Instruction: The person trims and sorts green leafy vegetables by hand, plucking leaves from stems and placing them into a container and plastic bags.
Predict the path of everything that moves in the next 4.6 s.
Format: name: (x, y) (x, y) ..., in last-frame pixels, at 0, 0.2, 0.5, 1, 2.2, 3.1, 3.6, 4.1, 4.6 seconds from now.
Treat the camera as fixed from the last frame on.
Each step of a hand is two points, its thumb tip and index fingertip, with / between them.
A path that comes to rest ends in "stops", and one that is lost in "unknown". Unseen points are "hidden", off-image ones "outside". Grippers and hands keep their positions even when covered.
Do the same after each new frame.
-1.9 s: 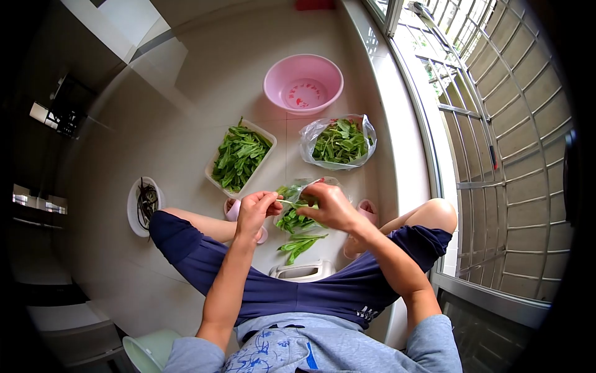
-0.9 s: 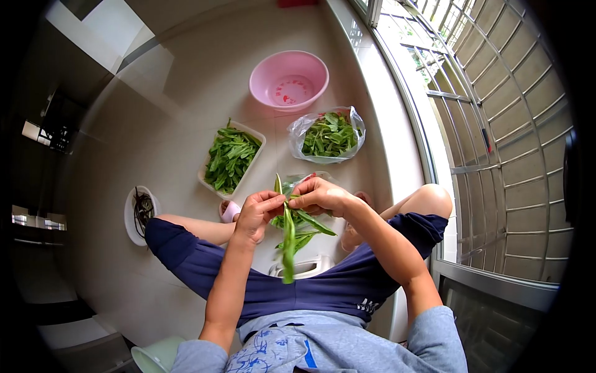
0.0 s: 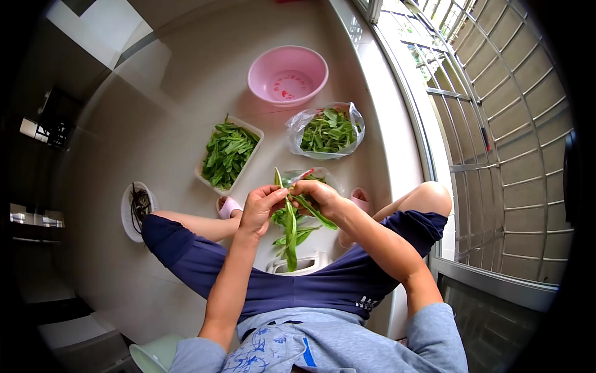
green leafy sprig: (294, 216) (294, 213) (291, 208) (288, 211) (301, 200) (364, 159) (338, 175) (241, 160) hidden
left hand: (284, 190)/(288, 190) (284, 188)/(287, 188) (285, 186)/(287, 186) (274, 181)/(277, 183) (271, 179)/(273, 180) (321, 126)/(323, 132) (223, 141)/(226, 145) (148, 132)/(155, 128) (148, 140)/(154, 135)
right hand: (294, 190)/(290, 196) (294, 186)/(292, 193) (300, 177)/(299, 181) (291, 187)/(290, 197) (296, 177)/(294, 184) (367, 127)/(361, 129) (336, 151)/(332, 152) (233, 141)/(233, 143) (282, 201)/(281, 204)

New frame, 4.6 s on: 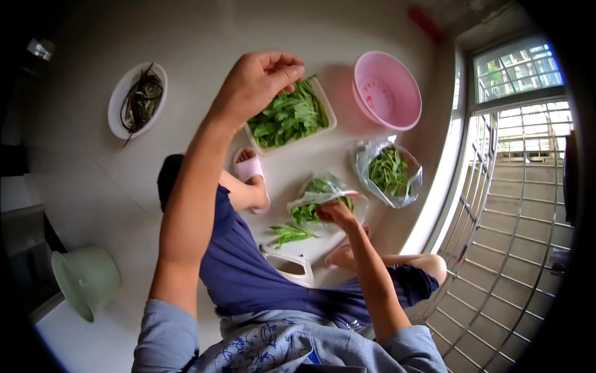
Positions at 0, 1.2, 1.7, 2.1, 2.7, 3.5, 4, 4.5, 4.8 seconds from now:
green leafy sprig: (292, 233) (340, 222) (383, 211) (376, 211) (375, 220) (369, 222) (359, 236) (367, 223) (373, 217)
left hand: (299, 70)/(304, 67) (363, 216)/(366, 203) (391, 212)/(396, 203) (399, 179)/(390, 179) (400, 191)/(392, 190) (395, 199)/(391, 202) (398, 206)/(396, 208) (392, 188)/(388, 190) (396, 179)/(391, 180)
right hand: (321, 207)/(317, 208) (367, 240)/(367, 235) (403, 207)/(396, 198) (408, 206)/(401, 211) (398, 208)/(389, 208) (420, 192)/(417, 193) (433, 191)/(430, 190) (434, 201)/(432, 196) (395, 204)/(389, 200)

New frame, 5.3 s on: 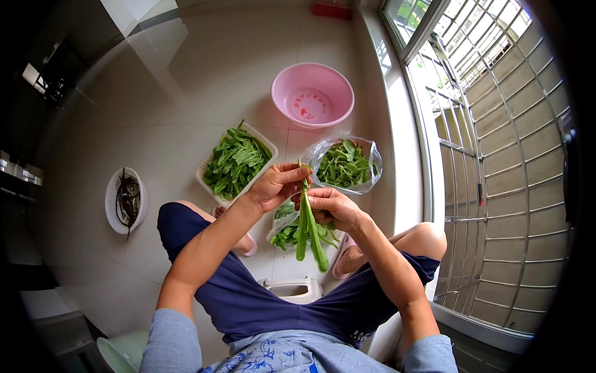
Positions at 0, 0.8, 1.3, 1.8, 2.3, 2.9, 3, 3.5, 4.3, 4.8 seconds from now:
green leafy sprig: (307, 219) (313, 228) (314, 232) (297, 221) (301, 221) (304, 221) (305, 221) (290, 212) (309, 218) (315, 216)
left hand: (302, 167)/(309, 171) (306, 177)/(309, 184) (309, 189)/(313, 197) (304, 175)/(307, 177) (302, 176)/(303, 176) (304, 181)/(308, 183) (303, 180)/(308, 182) (302, 178)/(308, 178) (301, 172)/(306, 172) (306, 186)/(307, 185)
right hand: (308, 196)/(297, 200) (310, 200)/(311, 201) (313, 207)/(310, 209) (317, 190)/(315, 201) (304, 199)/(302, 204) (312, 195)/(312, 201) (313, 192)/(313, 200) (317, 193)/(313, 199) (310, 192)/(309, 197) (307, 193)/(306, 199)

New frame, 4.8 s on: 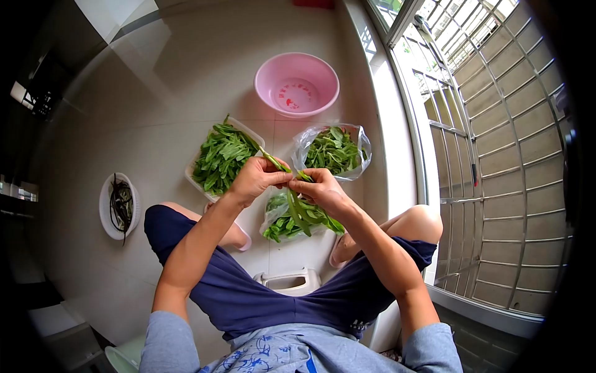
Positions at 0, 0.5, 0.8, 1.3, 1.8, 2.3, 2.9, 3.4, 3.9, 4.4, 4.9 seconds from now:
green leafy sprig: (302, 205) (307, 202) (313, 202) (388, 171) (374, 172) (329, 162) (223, 164) hidden hidden hidden hidden
single long green leaf: hidden hidden hidden hidden hidden hidden hidden hidden hidden (314, 214) (289, 208)
left hand: (290, 175)/(291, 174) (287, 170)/(289, 170) (289, 167)/(290, 166) (336, 135)/(336, 140) (336, 144)/(329, 140) (253, 101)/(252, 98) (127, 136)/(131, 133) (154, 131)/(154, 131) (210, 120)/(210, 118) (212, 117)/(213, 113) (250, 154)/(249, 147)
right hand: (292, 182)/(291, 188) (301, 173)/(296, 177) (297, 175)/(292, 182) (401, 138)/(394, 137) (388, 142)/(382, 140) (344, 138)/(338, 143) (227, 153)/(227, 155) (305, 195)/(305, 193) (326, 233)/(322, 233) (322, 218)/(323, 221) (301, 234)/(289, 226)

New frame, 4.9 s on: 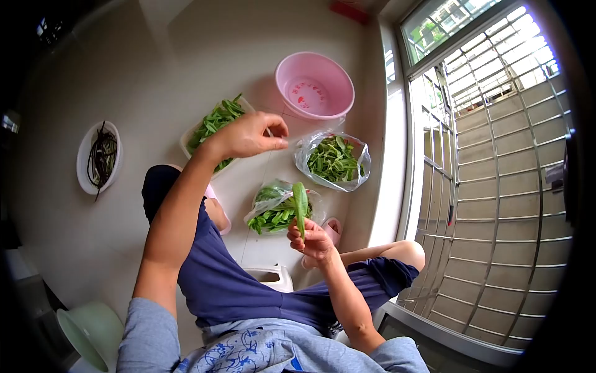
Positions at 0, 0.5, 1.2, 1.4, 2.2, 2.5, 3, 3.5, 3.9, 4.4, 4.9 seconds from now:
single long green leaf: (300, 205) (303, 205) (307, 193) (312, 181) hidden hidden hidden hidden hidden hidden hidden
green leafy sprig: hidden hidden hidden hidden hidden (295, 214) (299, 206) (307, 216) (315, 228) (302, 224) (319, 229)
left hand: (287, 144)/(283, 136) (304, 187)/(301, 186) (306, 176)/(307, 172) (297, 172)/(298, 167) (200, 125)/(192, 112) (218, 128)/(214, 114) (236, 147)/(235, 131) (310, 211)/(315, 193) (325, 219)/(328, 212) (305, 194)/(300, 193) (309, 197)/(311, 200)
right hand: (306, 233)/(296, 223) (308, 230)/(296, 223) (313, 188)/(309, 188) (330, 172)/(325, 170) (315, 215)/(312, 213) (311, 216)/(312, 214) (310, 218)/(311, 216) (345, 219)/(341, 214) (341, 219)/(337, 214) (334, 219)/(328, 214) (317, 223)/(310, 222)

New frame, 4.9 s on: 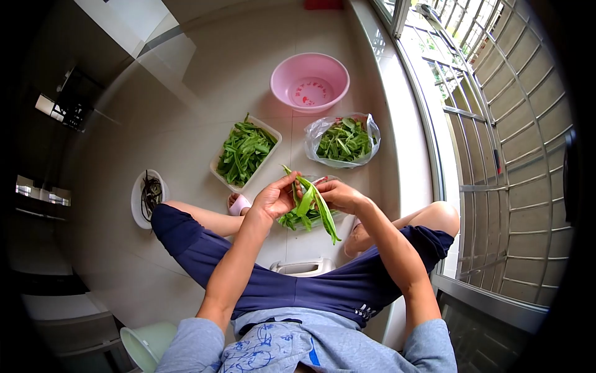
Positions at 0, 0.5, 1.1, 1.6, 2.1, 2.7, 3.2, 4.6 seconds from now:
green leafy sprig: (315, 201) (315, 195) (310, 209) (305, 218) (310, 215) (314, 217) (317, 219) (318, 221)
left hand: (293, 173)/(297, 175) (287, 171)/(292, 173) (292, 181)/(296, 182) (297, 192)/(301, 189) (294, 193)/(297, 191) (290, 190)/(291, 189) (299, 192)/(300, 189) (298, 202)/(296, 199)
right hand: (312, 196)/(307, 198) (307, 198)/(305, 202) (314, 189)/(311, 191) (311, 198)/(313, 205) (308, 198)/(308, 204) (315, 182)/(314, 189) (305, 203)/(308, 193) (305, 208)/(303, 208)

